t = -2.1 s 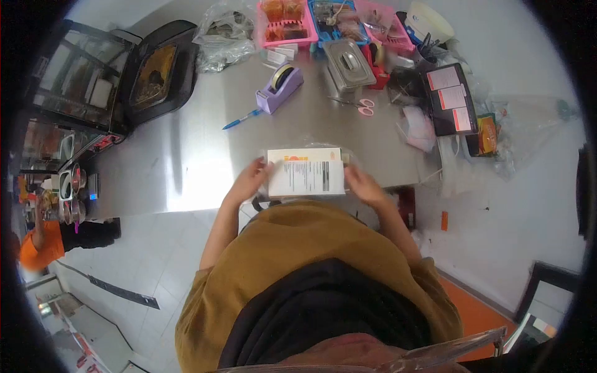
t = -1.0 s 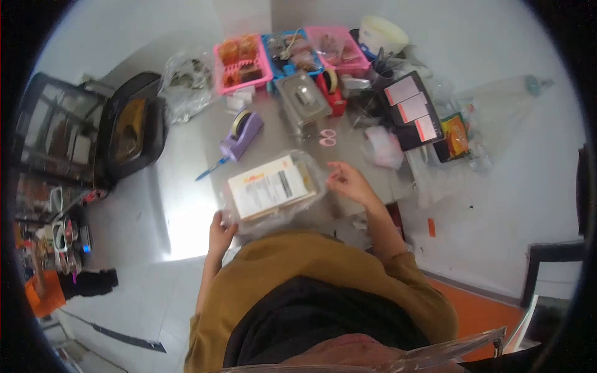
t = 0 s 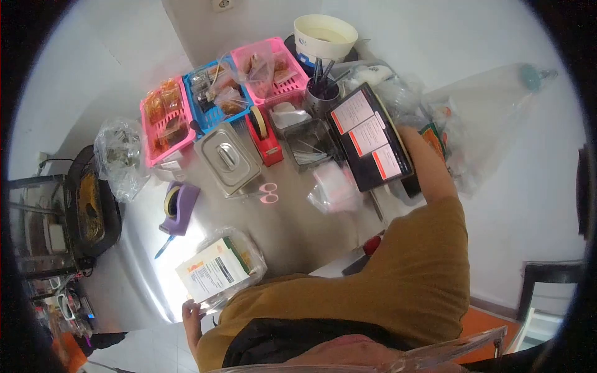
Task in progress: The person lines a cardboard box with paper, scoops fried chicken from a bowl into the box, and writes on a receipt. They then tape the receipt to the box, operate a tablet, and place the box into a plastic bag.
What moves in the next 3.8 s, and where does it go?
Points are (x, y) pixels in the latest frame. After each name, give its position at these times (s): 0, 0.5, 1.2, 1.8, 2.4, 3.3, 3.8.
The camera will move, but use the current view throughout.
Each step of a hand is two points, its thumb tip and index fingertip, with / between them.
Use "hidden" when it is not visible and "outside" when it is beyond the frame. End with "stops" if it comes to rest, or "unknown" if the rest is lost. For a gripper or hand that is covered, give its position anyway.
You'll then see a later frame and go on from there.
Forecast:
clear bag of plastic containers: (399, 97) (399, 97) (399, 97) (411, 90) (419, 96) (419, 96) (419, 88)
right hand: (391, 139)/(392, 136) (394, 137)/(394, 133) (399, 137)/(398, 135) (400, 128)/(398, 112) (394, 142)/(391, 137) (416, 92)/(413, 75) (441, 92)/(442, 83)

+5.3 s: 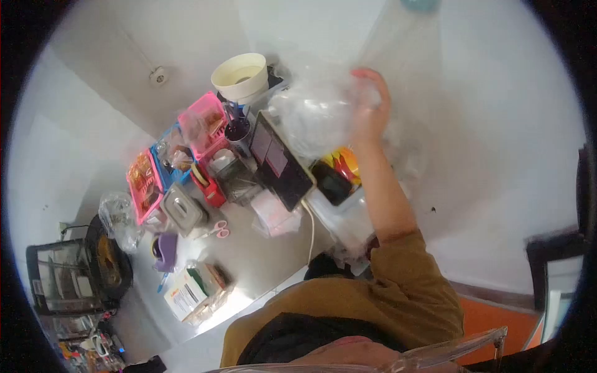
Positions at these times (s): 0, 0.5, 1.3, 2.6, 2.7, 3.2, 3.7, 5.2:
clear bag of plastic containers: (317, 110) (311, 102) hidden hidden hidden (304, 113) stops
clear plastic bag with dark items: hidden hidden hidden (270, 256) (273, 258) (288, 354) (196, 331) (242, 293)
left hand: (247, 315)/(241, 320) (259, 298)/(251, 299) (249, 334)/(245, 325) (267, 252)/(261, 247) (266, 258)/(260, 253) (283, 341)/(287, 336) (211, 344)/(204, 341) (220, 299)/(216, 291)
right hand: (355, 80)/(356, 73) (322, 118)/(315, 108) (284, 331)/(300, 321) (292, 348)/(304, 343) (293, 346)/(304, 339) (298, 352)/(303, 346) (220, 352)/(220, 346) (232, 313)/(224, 299)

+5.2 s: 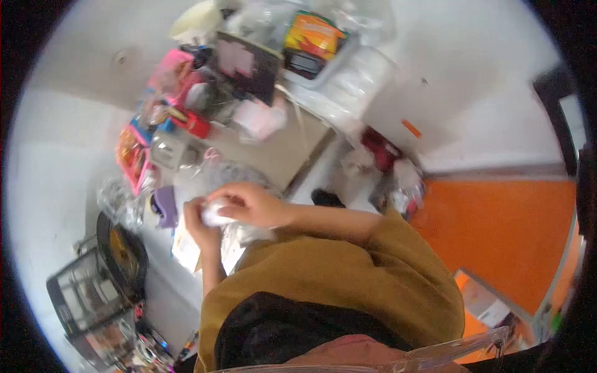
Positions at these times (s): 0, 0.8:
clear plastic bag with dark items: (231, 191) (186, 183)
left hand: (212, 212)/(205, 201) (140, 218)/(136, 208)
right hand: (221, 215)/(210, 199) (230, 104)/(226, 95)

